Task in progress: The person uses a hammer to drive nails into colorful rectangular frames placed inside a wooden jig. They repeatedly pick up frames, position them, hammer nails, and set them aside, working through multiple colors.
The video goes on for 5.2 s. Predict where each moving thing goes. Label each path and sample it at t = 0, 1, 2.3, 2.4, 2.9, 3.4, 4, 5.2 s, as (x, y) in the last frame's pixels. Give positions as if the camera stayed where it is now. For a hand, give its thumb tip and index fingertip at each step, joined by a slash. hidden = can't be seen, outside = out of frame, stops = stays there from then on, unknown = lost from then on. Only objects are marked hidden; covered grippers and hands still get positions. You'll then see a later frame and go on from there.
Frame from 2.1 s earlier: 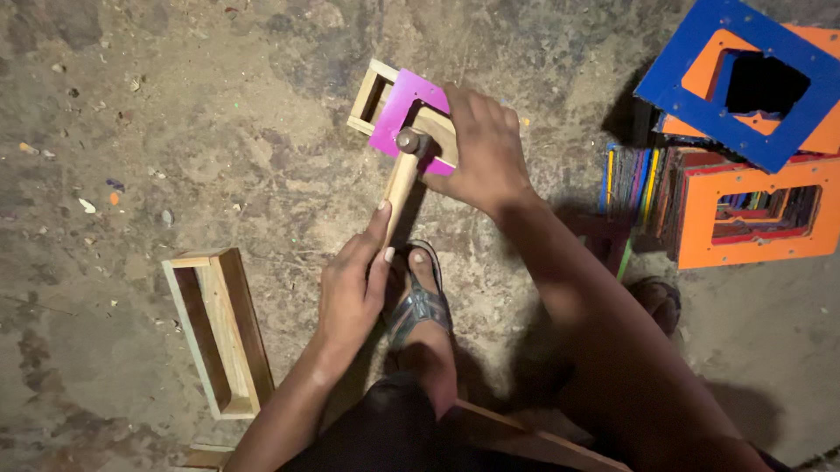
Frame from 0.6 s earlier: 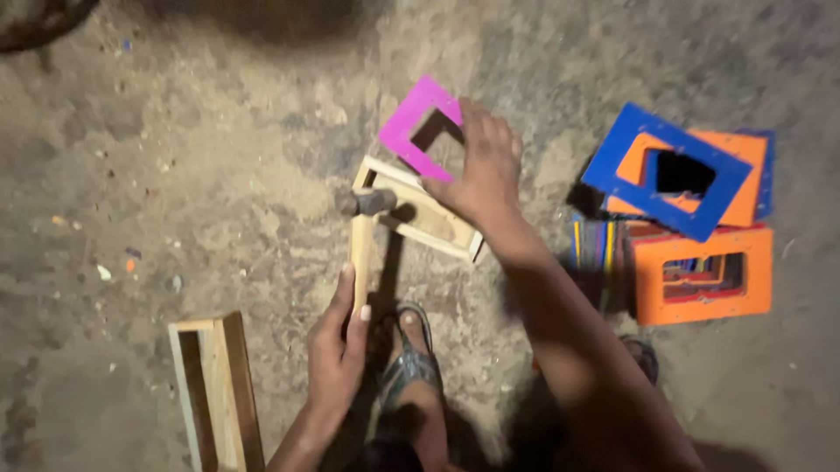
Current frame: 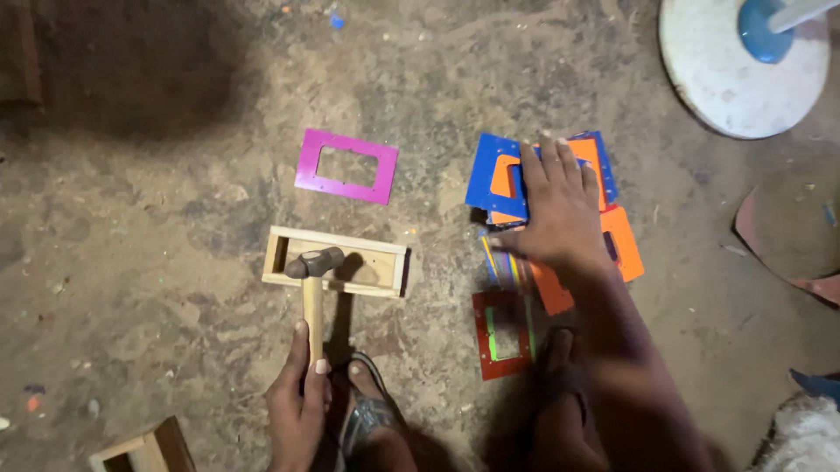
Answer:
wooden-handled hammer: (314, 304) (259, 321) (311, 289) (307, 294) (314, 296) (305, 288) (309, 283) (330, 326)
blue rectangular frame: (522, 181) (328, 248) (321, 251) (323, 254) (322, 253) (320, 249) (320, 246) (312, 176)
orange rectangular frame: (546, 180) (546, 180) (546, 180) (546, 180) (546, 180) (546, 180) (546, 180) (536, 199)
left hand: (320, 364)/(301, 323) (274, 379)/(247, 345) (309, 353)/(299, 311) (306, 355)/(292, 313) (308, 358)/(300, 316) (304, 350)/(292, 310) (311, 344)/(297, 306) (303, 371)/(287, 339)
right hand: (492, 241)/(525, 136) (322, 291)/(318, 217) (328, 297)/(333, 209) (325, 293)/(334, 206) (329, 295)/(333, 208) (324, 296)/(333, 206) (323, 291)/(340, 201) (491, 231)/(506, 153)

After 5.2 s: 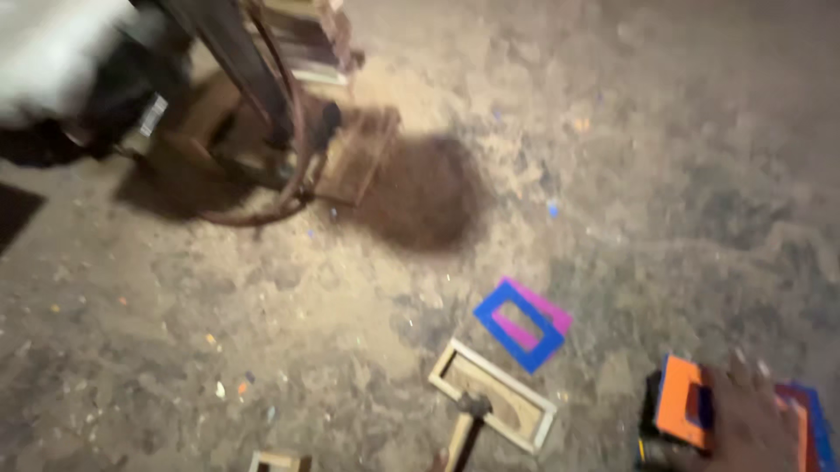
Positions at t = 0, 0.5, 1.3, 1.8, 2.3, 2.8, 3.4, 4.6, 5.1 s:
wooden-handled hammer: (463, 430) (443, 431) (412, 433) (424, 403) (474, 405) (481, 402) (474, 405) (481, 401) (423, 396)
orange rectangular frame: (715, 410) (617, 398) (499, 384) (499, 372) (495, 375) (493, 374) (493, 378) (491, 376) (508, 363)
right hand: (654, 416)/(690, 348) (595, 331)/(630, 282) (476, 405)/(509, 358) (488, 398)/(499, 338) (478, 406)/(509, 337) (477, 404)/(514, 334) (478, 408)/(518, 337) (473, 410)/(512, 336) (484, 393)/(535, 330)

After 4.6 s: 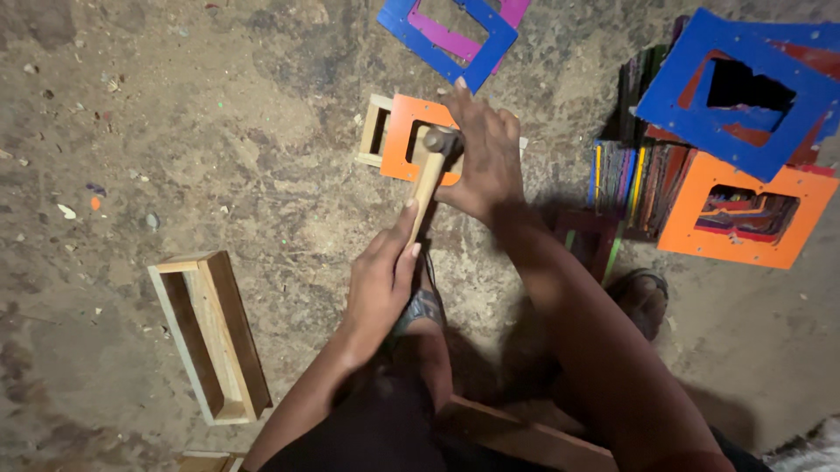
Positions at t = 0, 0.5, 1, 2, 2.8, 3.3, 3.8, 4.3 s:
wooden-handled hammer: (427, 184) (352, 192) (376, 199) (324, 184) (404, 203) (410, 205) (417, 201) (414, 198)
orange rectangular frame: (437, 142) (458, 122) (466, 35) stops
blue rectangular frame: (738, 96) (738, 96) (738, 96) (445, 153) (436, 151) stops
left hand: (411, 246)/(408, 200) (369, 260)/(341, 219) (380, 265)/(356, 218) (342, 250)/(311, 206) (391, 265)/(386, 221) (396, 271)/(388, 223) stops
right hand: (419, 190)/(462, 86) (429, 171)/(497, 71) (562, 124)/outside (422, 201)/(429, 120) (426, 204)/(462, 114) (427, 202)/(456, 114) (428, 207)/(454, 120) (430, 209)/(453, 123)

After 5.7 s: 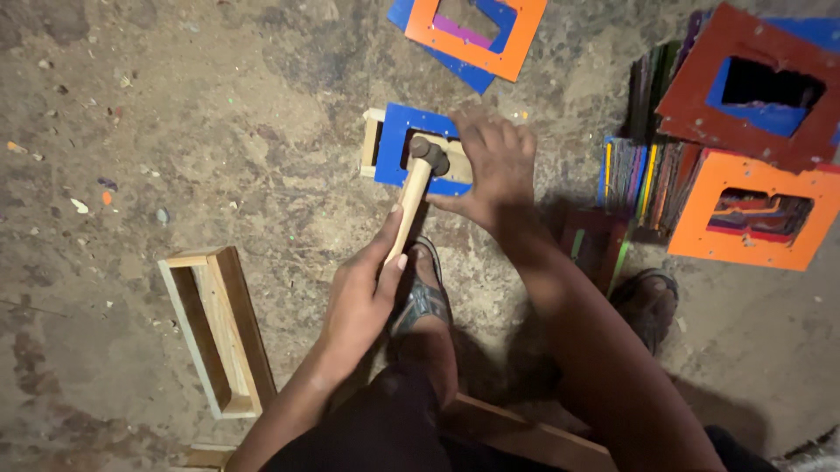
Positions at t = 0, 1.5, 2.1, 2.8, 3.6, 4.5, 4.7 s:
wooden-handled hammer: (412, 194) (390, 215) (396, 209) (401, 200) (369, 225) (411, 203) (412, 210)
blue rectangular frame: (436, 152) (436, 144) (471, 32) stops
dark red rectangular frame: (759, 92) (759, 92) (759, 92) (765, 94) (449, 158) (435, 151) (435, 148)
left hand: (400, 255)/(395, 204) (388, 276)/(373, 233) (389, 276)/(376, 229) (393, 263)/(382, 217) (378, 281)/(355, 242) (402, 273)/(391, 226) (405, 277)/(395, 231)
right hand: (430, 200)/(456, 114) (427, 194)/(452, 96) (557, 139)/outside (699, 169)/(778, 59) (433, 197)/(453, 116) (430, 197)/(463, 93) (436, 196)/(468, 93)

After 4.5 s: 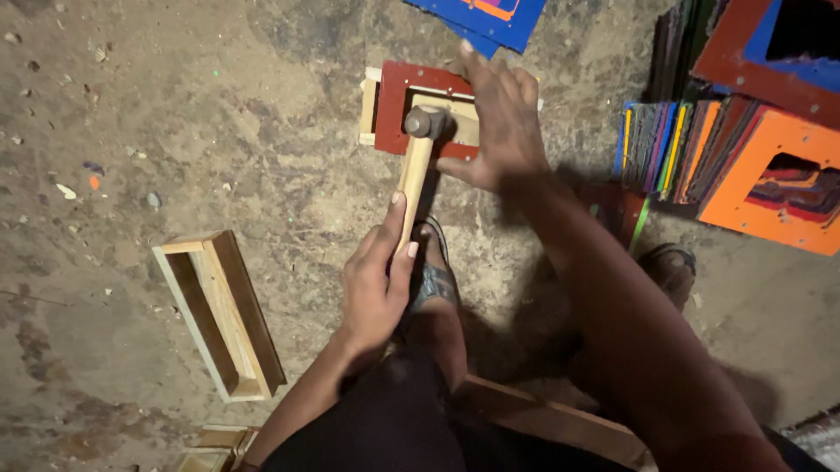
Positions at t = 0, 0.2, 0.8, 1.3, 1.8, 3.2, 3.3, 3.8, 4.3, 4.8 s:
wooden-handled hammer: (415, 170) (416, 178) (405, 177) (411, 158) (429, 159) (393, 183) (380, 182) (398, 168) (406, 178) (320, 178)
dark red rectangular frame: (440, 114) (440, 112) (439, 117) (437, 112) (437, 115) (449, 103) (464, 54) outside stops
dark red rectangular frame: (791, 37) (791, 37) (791, 37) (791, 37) (791, 37) (791, 37) (791, 37) (817, 39) outside (439, 115)
left hand: (405, 246)/(394, 196) (409, 251)/(398, 201) (398, 247)/(387, 199) (403, 238)/(389, 190) (411, 228)/(410, 179) (388, 245)/(373, 198) (379, 251)/(360, 206) (391, 239)/(378, 189) (398, 247)/(384, 200) (344, 240)/(310, 200)
right hand: (434, 166)/(471, 45) (440, 165)/(477, 45) (431, 170)/(472, 52) (431, 170)/(473, 51) (436, 167)/(473, 50) (438, 152)/(488, 28) (447, 122)/outside (707, 122)/outside (727, 107)/outside (422, 176)/(445, 71)

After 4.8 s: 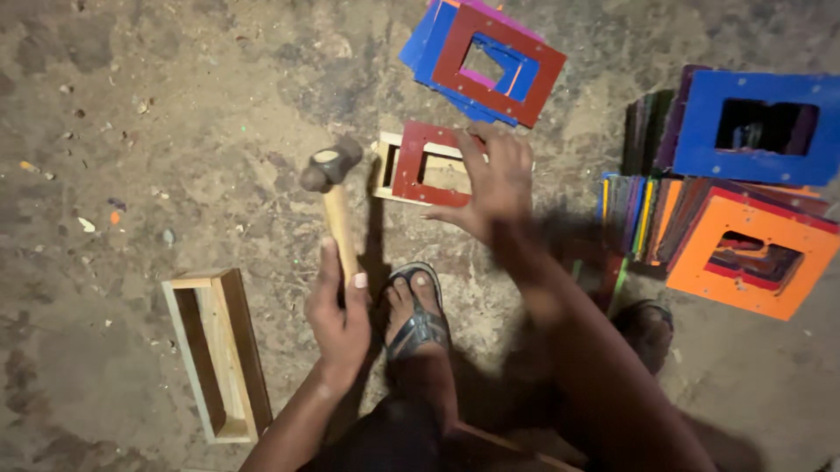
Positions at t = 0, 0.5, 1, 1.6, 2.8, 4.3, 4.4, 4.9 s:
wooden-handled hammer: (337, 216) (422, 220) (428, 218) (429, 216) (436, 207) (393, 209) (395, 215) (392, 238)
dark red rectangular frame: (449, 168) (456, 172) (453, 173) (454, 178) (452, 171) (500, 110) (498, 126) (487, 185)
left hand: (356, 274)/(326, 236) (408, 282)/(403, 240) (413, 281)/(407, 237) (413, 279)/(410, 228) (417, 271)/(419, 227) (394, 278)/(376, 230) (395, 281)/(376, 235) (397, 296)/(381, 256)
right hand: (430, 218)/(455, 131) (430, 223)/(478, 118) (430, 221)/(470, 118) (430, 223)/(482, 118) (429, 209)/(488, 114) (508, 91)/(514, 87) (512, 117)/(515, 111) (494, 177)/(493, 169)

